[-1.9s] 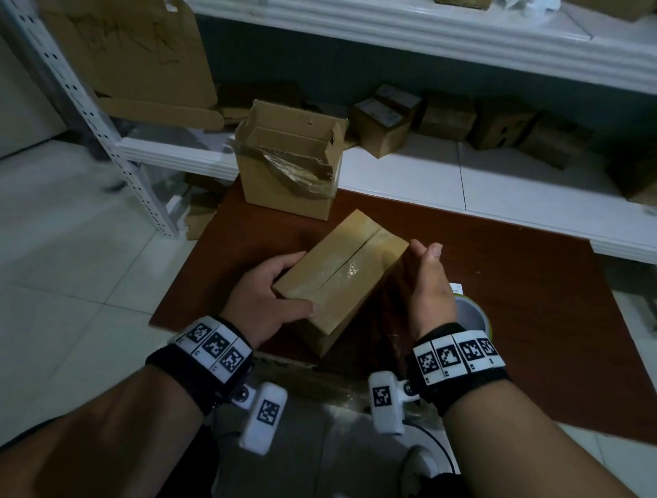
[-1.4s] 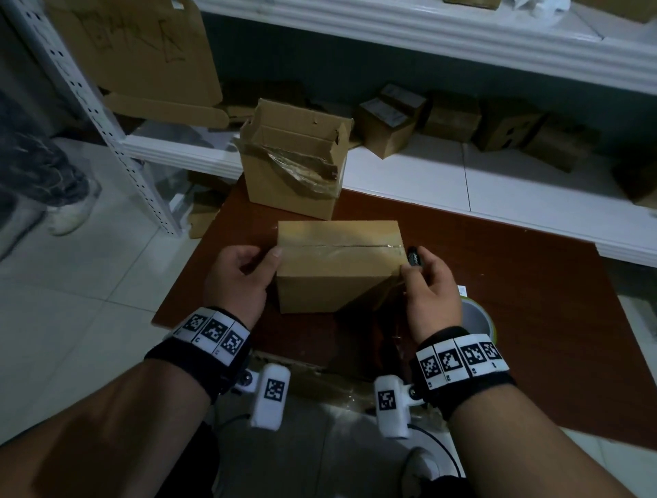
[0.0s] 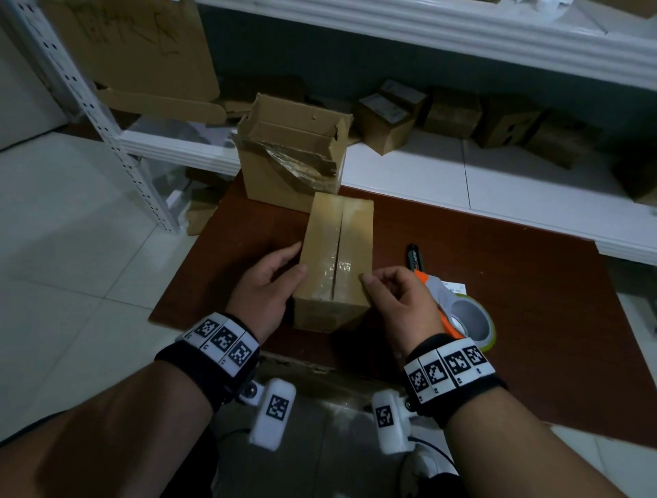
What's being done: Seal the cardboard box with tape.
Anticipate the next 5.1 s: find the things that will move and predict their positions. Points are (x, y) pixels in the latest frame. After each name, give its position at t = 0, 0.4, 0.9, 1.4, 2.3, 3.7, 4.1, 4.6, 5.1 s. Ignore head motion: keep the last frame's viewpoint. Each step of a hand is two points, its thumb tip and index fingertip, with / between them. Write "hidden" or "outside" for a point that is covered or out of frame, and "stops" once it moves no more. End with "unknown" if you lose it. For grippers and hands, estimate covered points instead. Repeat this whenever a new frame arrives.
orange tape dispenser: (457, 312) (457, 312) (438, 300) (438, 290) (427, 297) (384, 292) (391, 293) (418, 283) (432, 275)
strip of clear tape: hidden hidden hidden hidden hidden hidden (336, 276) (335, 263) (345, 262)
left hand: (310, 262)/(306, 239) (295, 249)/(298, 234) (308, 261)/(304, 239) (303, 254)/(298, 232) (347, 262)/(355, 243) (329, 261)/(333, 266) (329, 261)/(329, 264) (301, 245)/(302, 246) (306, 243)/(306, 244)
right hand: (363, 276)/(367, 278) (414, 255)/(416, 270) (417, 312)/(459, 293) (443, 310)/(461, 272) (401, 294)/(419, 243) (377, 305)/(389, 255) (384, 305)/(394, 254) (409, 294)/(424, 251) (424, 282)/(444, 248)

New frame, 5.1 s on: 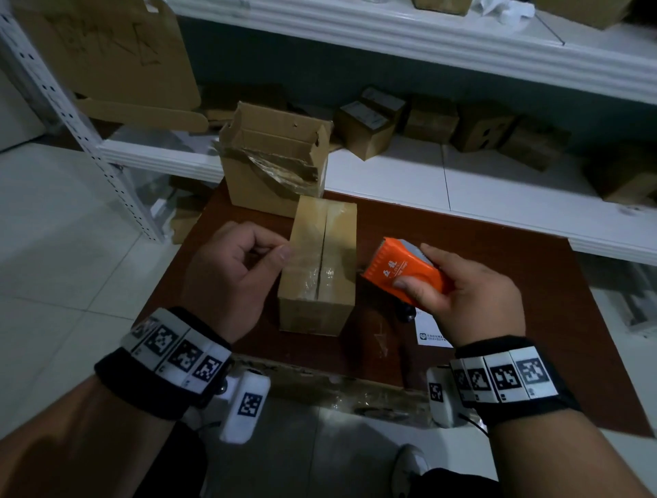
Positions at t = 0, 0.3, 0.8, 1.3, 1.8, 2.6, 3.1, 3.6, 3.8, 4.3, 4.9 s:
orange tape dispenser: (404, 271) (402, 263) (397, 258) (389, 258) (387, 259) (392, 287) (412, 293) stops
strip of clear tape: (324, 263) (350, 276) (364, 284) (365, 289) (370, 297) (314, 276) (312, 285) (322, 280) (322, 277) (321, 266) (319, 307)
left hand: (286, 245)/(286, 247) (338, 279)/(329, 287) (369, 304)/(359, 309) (373, 309)/(362, 311) (366, 323)/(363, 321) (304, 261)/(302, 258) (311, 275)/(306, 271) (301, 259)/(300, 267) (295, 262)/(299, 268) (280, 254)/(284, 257) (289, 302)/(259, 264)
right hand: (401, 280)/(421, 248) (397, 271)/(423, 243) (393, 266)/(421, 242) (384, 265)/(413, 244) (385, 261)/(412, 244) (392, 305)/(408, 284) (389, 261)/(389, 257) (355, 266)/(311, 278) (350, 280)/(332, 266) (365, 283)/(362, 255) (354, 309)/(368, 297)

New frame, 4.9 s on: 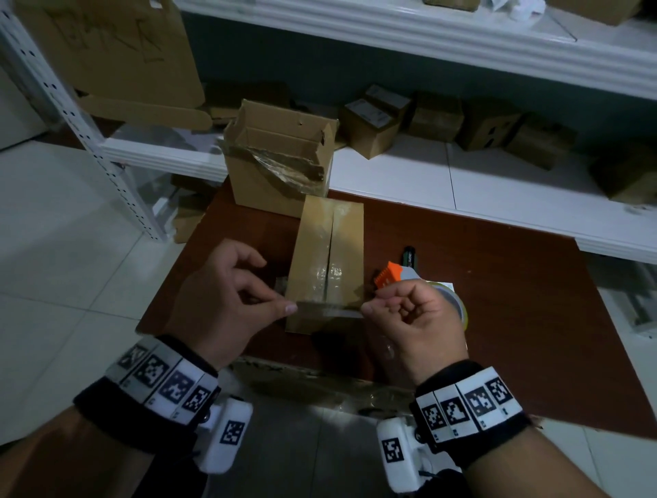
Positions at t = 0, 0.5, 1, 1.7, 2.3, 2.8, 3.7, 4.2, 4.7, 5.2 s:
left hand: (298, 304)/(267, 266) (297, 311)/(270, 286) (300, 302)/(289, 279) (299, 312)/(293, 271) (289, 301)/(288, 292) (290, 305)/(296, 306) (303, 286)/(290, 259) (322, 288)/(300, 267) (316, 283)/(302, 257) (328, 291)/(300, 247)
right hand: (364, 312)/(378, 299) (363, 314)/(378, 309) (366, 306)/(379, 301) (359, 316)/(362, 284) (373, 303)/(363, 288) (372, 308)/(372, 299) (351, 282)/(369, 268) (355, 275)/(345, 264) (349, 280)/(347, 261) (346, 305)/(357, 270)

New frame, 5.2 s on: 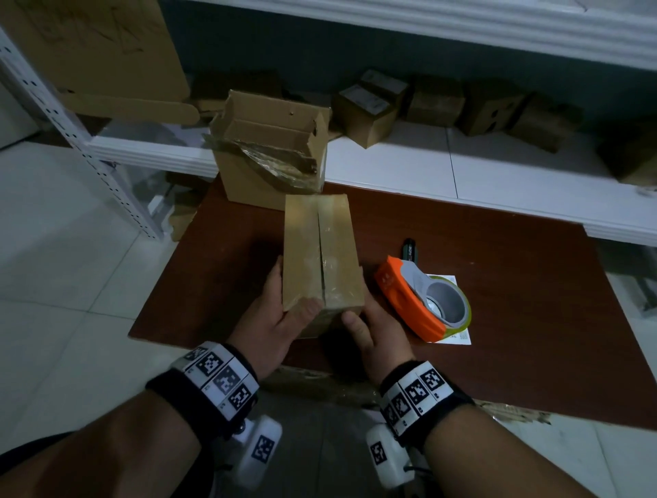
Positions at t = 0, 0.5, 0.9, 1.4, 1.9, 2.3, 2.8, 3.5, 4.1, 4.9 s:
small closed cardboard box: (321, 262) (322, 262) (323, 262) (322, 261) (317, 262) (301, 252) (261, 268) (307, 248) (256, 242) (310, 253)
strip of clear tape: (328, 306) (325, 310) (322, 311) (315, 311) (318, 309) (293, 317) (254, 320) (306, 296) (256, 284) (301, 298)
left hand: (321, 292)/(293, 245) (314, 286)/(304, 251) (301, 280)/(296, 250) (300, 281)/(294, 251) (297, 279)/(295, 251) (266, 276)/(271, 254) (228, 276)/(227, 264) (274, 256)/(280, 242) (243, 266)/(223, 231) (285, 279)/(275, 234)
right hand: (342, 305)/(353, 267) (341, 281)/(335, 282) (345, 279)/(333, 289) (330, 283)/(330, 281) (349, 275)/(333, 281) (342, 300)/(329, 274) (293, 308)/(294, 276) (349, 290)/(345, 258) (299, 325)/(289, 266) (325, 284)/(330, 274)

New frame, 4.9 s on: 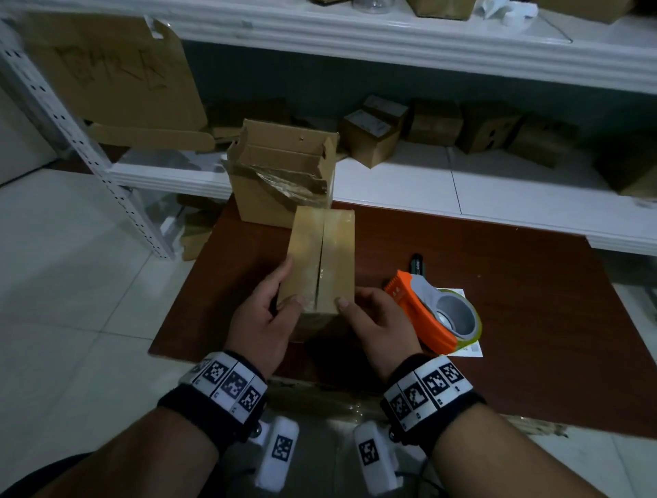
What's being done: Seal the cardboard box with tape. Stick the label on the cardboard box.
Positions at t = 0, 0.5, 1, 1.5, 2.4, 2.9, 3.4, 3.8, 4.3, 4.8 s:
orange tape dispenser: (435, 312) (435, 312) (435, 312) (435, 312) (448, 312) (554, 321) (562, 333) (578, 338) (593, 343) (593, 343)
strip of clear tape: (317, 312) (323, 310) (344, 343) hidden hidden hidden hidden hidden hidden hidden
white shipping label: (470, 349) (470, 349) (470, 349) (470, 349) (470, 349) (470, 349) (470, 323) (465, 340) (455, 376) (444, 385)
black marker pen: (416, 264) (416, 264) (416, 264) (416, 264) (416, 264) (416, 264) (416, 264) (460, 297) outside outside
left hand: (302, 295)/(292, 252) (298, 279)/(297, 247) (316, 250)/(321, 227) (458, 334)/(458, 340) (447, 304)/(406, 298) (552, 317)/(535, 314) (486, 335)/(478, 299) (481, 373)/(476, 336) (471, 371)/(455, 322) (436, 358)/(438, 350)
right hand: (340, 298)/(344, 289) (359, 294)/(362, 281) (533, 281)/(486, 302) (633, 323)/(589, 335) (495, 320)/(485, 317) (581, 327)/(573, 322) (589, 337)/(583, 339) (603, 344)/(605, 346) (566, 329)/(556, 339) (505, 332)/(496, 348)

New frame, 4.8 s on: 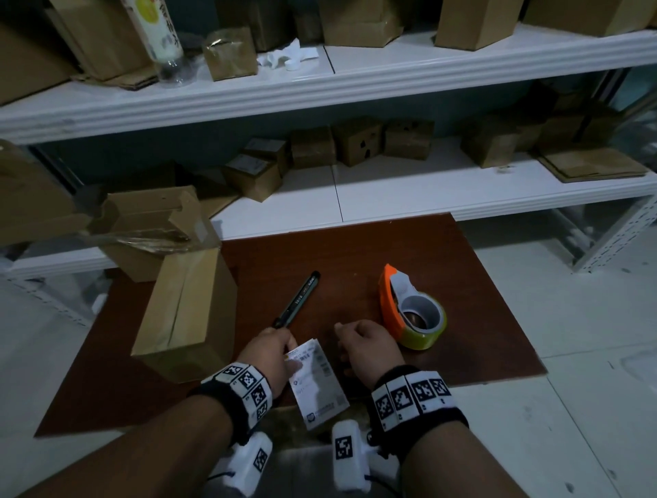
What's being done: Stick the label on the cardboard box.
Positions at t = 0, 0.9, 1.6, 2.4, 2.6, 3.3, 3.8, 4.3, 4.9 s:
white shipping label: (316, 383) (316, 319) (332, 346) (321, 359) (318, 361) (309, 348) (313, 346) (315, 356) (320, 354)
left hand: (299, 361)/(296, 353) (285, 328)/(281, 325) (292, 332)/(283, 339) (299, 354)/(289, 364) (294, 361)/(289, 365) (276, 333)/(285, 325) (290, 312)/(294, 301) (303, 288)/(302, 309) (306, 291)/(303, 310)
right hand: (333, 321)/(333, 337) (346, 311)/(337, 312) (351, 328)/(346, 331) (348, 324)/(353, 344) (338, 330)/(344, 350) (317, 315)/(315, 333) (330, 292)/(292, 302) (315, 296)/(288, 301) (319, 297)/(292, 293)

